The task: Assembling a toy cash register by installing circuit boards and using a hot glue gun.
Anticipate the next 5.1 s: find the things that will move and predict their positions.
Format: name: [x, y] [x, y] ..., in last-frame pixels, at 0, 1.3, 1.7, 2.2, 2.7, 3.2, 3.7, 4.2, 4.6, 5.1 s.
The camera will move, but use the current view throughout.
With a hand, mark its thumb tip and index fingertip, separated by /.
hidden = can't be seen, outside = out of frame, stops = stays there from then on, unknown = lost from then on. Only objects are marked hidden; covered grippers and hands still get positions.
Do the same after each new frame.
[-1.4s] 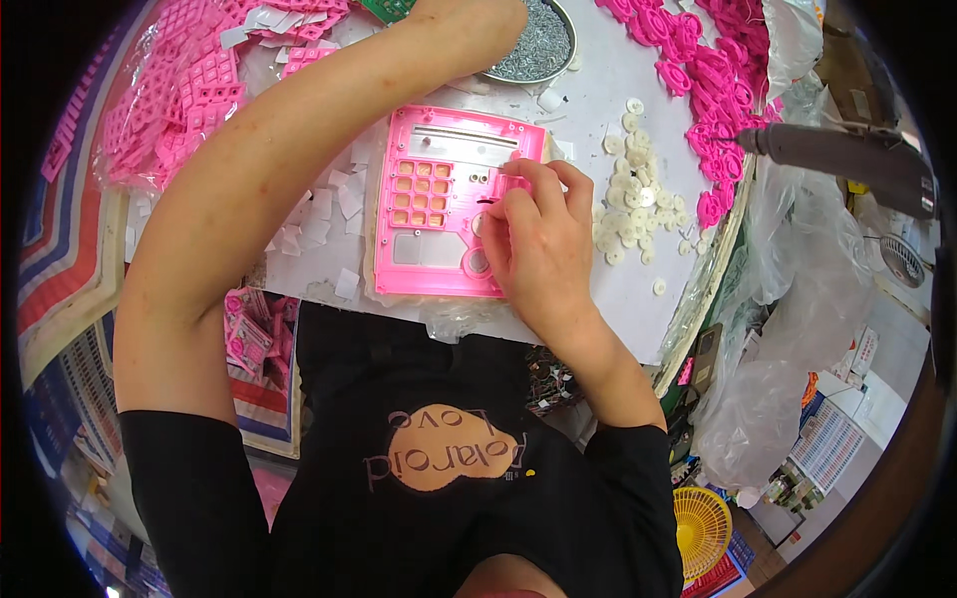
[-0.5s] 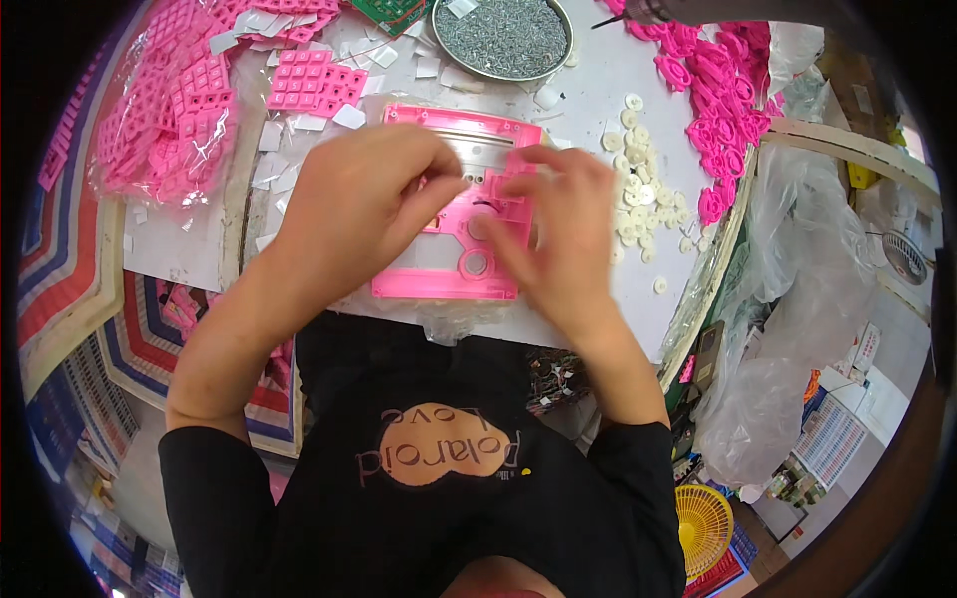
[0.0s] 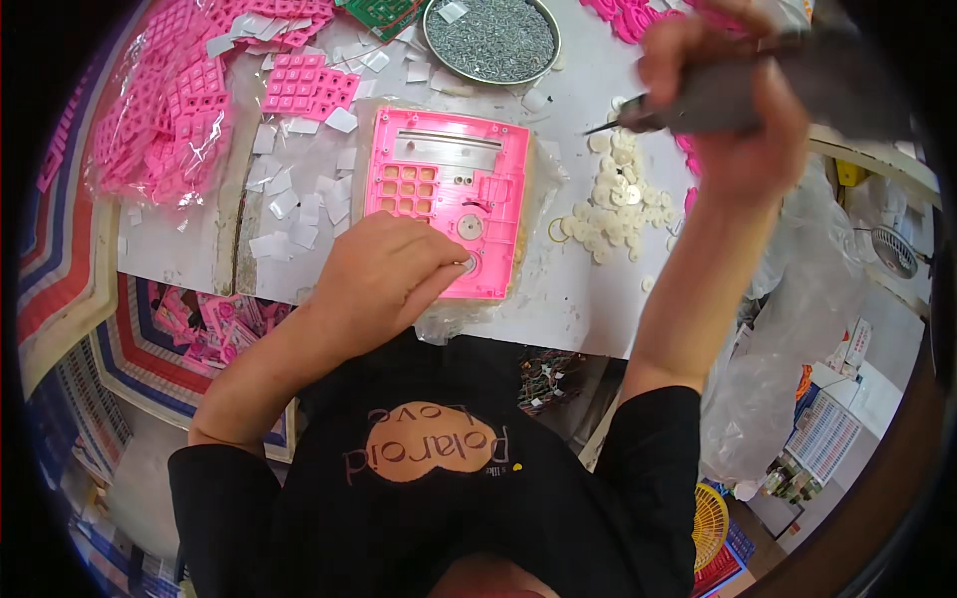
grey electric screwdriver: [763, 96] [661, 286] [601, 328] [810, 195] [815, 136] [804, 58] stops
pink button keypad: [293, 84] [293, 84] [293, 84] [293, 84] [275, 86] [297, 72] [336, 125] [386, 212] [396, 205] hidden
left hand: [450, 271]/[456, 257] [447, 286]/[455, 241] [450, 275]/[454, 252] [324, 149]/[328, 114] [263, 96]/[250, 88] [281, 99]/[278, 74] [298, 136]/[304, 101] [310, 198]/[311, 148] [293, 202]/[292, 161] [180, 102]/[179, 80]
right hand: [767, 75]/[692, 5] [521, 276]/[532, 225] [467, 283]/[487, 257] [726, 156]/[751, 107] [707, 121]/[757, 96] [647, 203]/[698, 167] [423, 170]/[426, 96] [396, 194]/[407, 170] [405, 186]/[414, 153] [389, 324]/[391, 205]

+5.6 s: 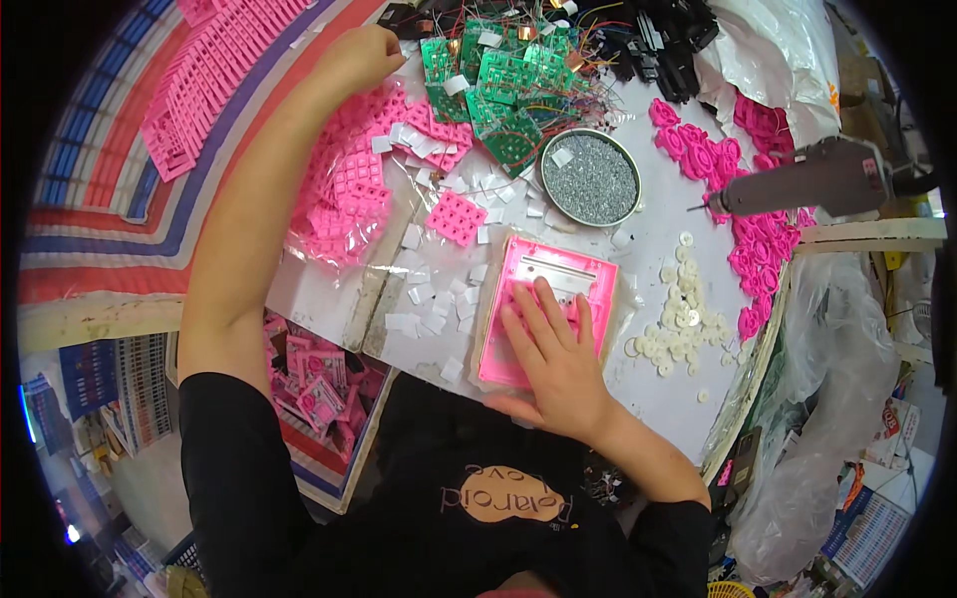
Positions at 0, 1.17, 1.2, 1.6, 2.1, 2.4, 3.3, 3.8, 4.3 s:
green and brown circuit board with wires: [511, 139] [483, 146] [479, 148] [457, 99] [508, 181] [472, 254] [454, 322] [466, 356] [450, 325]
left hand: [396, 60]/[386, 54] [462, 111]/[446, 112] [458, 115]/[444, 116] [407, 74]/[398, 51] [433, 232]/[454, 232] [400, 260]/[393, 212] [417, 305]/[428, 299] [427, 341]/[431, 335] [407, 317]/[415, 313]
right hand: [492, 401]/[511, 313] [537, 416]/[542, 388] [538, 415]/[543, 388] [539, 406]/[542, 384] [541, 171]/[498, 167] [505, 211]/[487, 239] [477, 271]/[465, 290] [478, 280]/[457, 293] [517, 303]/[502, 293]

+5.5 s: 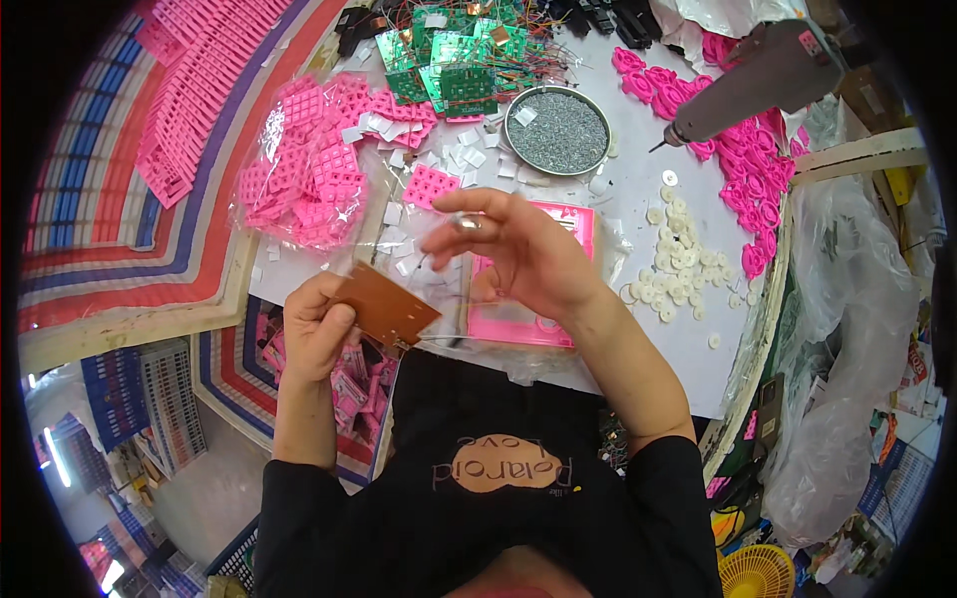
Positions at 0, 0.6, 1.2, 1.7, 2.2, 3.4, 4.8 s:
green and brown circuit board with wires: [384, 306] [346, 265] [380, 312] [454, 366] [507, 384] [507, 264] [506, 263]
left hand: [337, 311]/[355, 284] [330, 294]/[365, 261] [382, 333]/[409, 287] [441, 369]/[463, 368] [486, 390]/[504, 389] [470, 355]/[473, 303] [549, 126]/[534, 125]
right hand: [499, 200]/[436, 211] [415, 302]/[395, 298] [419, 299]/[416, 331] [658, 422]/[664, 364] [549, 440]/[532, 351] [503, 265]/[511, 217] [549, 308]/[555, 256]

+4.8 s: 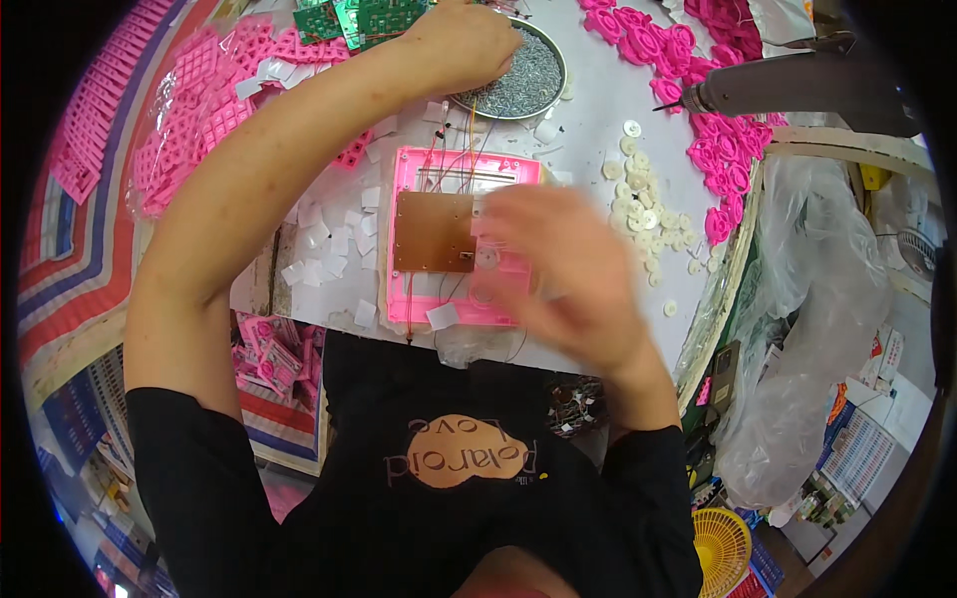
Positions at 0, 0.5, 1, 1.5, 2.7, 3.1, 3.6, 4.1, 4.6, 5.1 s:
grey electric screwdriver: [804, 87] [761, 113] [735, 368] [727, 329] [697, 292] [712, 268] [600, 268] [578, 323] [655, 305] [589, 185]
left hand: [495, 60]/[476, 59] [456, 221]/[461, 206] [452, 315]/[452, 303] [442, 303]/[426, 298] [439, 269]/[443, 264] [464, 145]/[468, 130] [489, 68]/[477, 73] [457, 99]/[444, 92] [425, 284]/[420, 276] [418, 285]/[411, 263]
right hand: [487, 289]/[495, 225] [637, 165]/[612, 60] [590, 441]/[638, 349] [578, 369]/[620, 277] [500, 307]/[525, 215] [542, 270]/[570, 194] [419, 282]/[445, 230] [420, 289]/[420, 273] [443, 335]/[446, 275] [392, 211]/[424, 168]

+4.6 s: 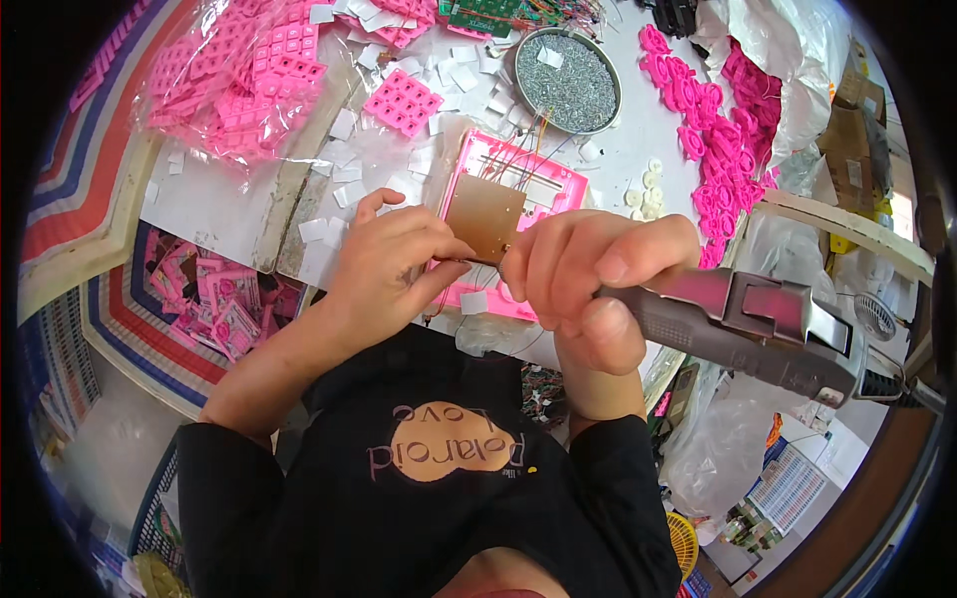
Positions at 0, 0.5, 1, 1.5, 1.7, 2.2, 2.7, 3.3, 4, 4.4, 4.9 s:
grey electric screwdriver: [710, 321] [677, 223] [627, 193] [799, 216] stops
left hand: [463, 268]/[461, 259] [446, 267]/[446, 245] [448, 303]/[439, 278] [429, 290]/[446, 266] [446, 306]/[453, 296] [440, 268]/[445, 254] [453, 270]/[449, 259] [454, 266]/[450, 254] [435, 268]/[447, 254] [441, 271]/[448, 254] [444, 262]/[454, 249]
right hand: [591, 324]/[610, 274] [509, 195]/[549, 165] [455, 176]/[479, 156] [539, 248]/[582, 173] [538, 281]/[552, 238] [477, 254]/[476, 237] [473, 264]/[475, 250] [482, 262]/[477, 250] [486, 257]/[484, 243] [482, 259]/[482, 243] [477, 259]/[471, 244]

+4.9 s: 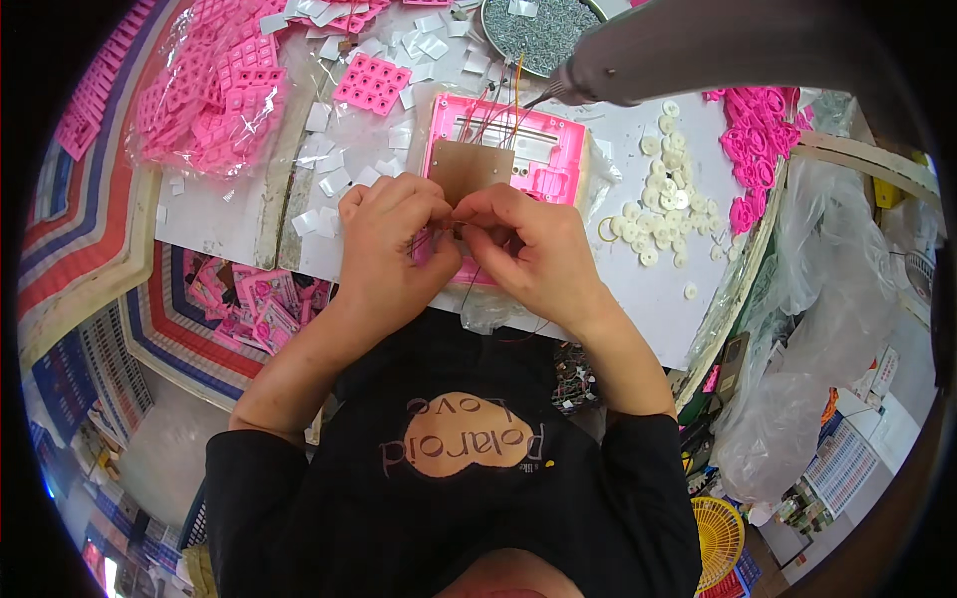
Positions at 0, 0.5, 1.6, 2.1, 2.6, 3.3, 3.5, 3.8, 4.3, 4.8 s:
left hand: [441, 236]/[446, 222] [439, 243]/[436, 226] [434, 247]/[435, 235] [431, 248]/[432, 237] [444, 247]/[442, 234] [438, 240]/[436, 230] stops
right hand: [473, 229]/[463, 213] [473, 227]/[470, 214] [472, 227]/[467, 208] [470, 227]/[466, 210] [471, 232]/[466, 221] [470, 233]/[466, 220] [475, 233]/[472, 222] [478, 240]/[473, 229] [471, 248]/[465, 229] [471, 249]/[467, 222]

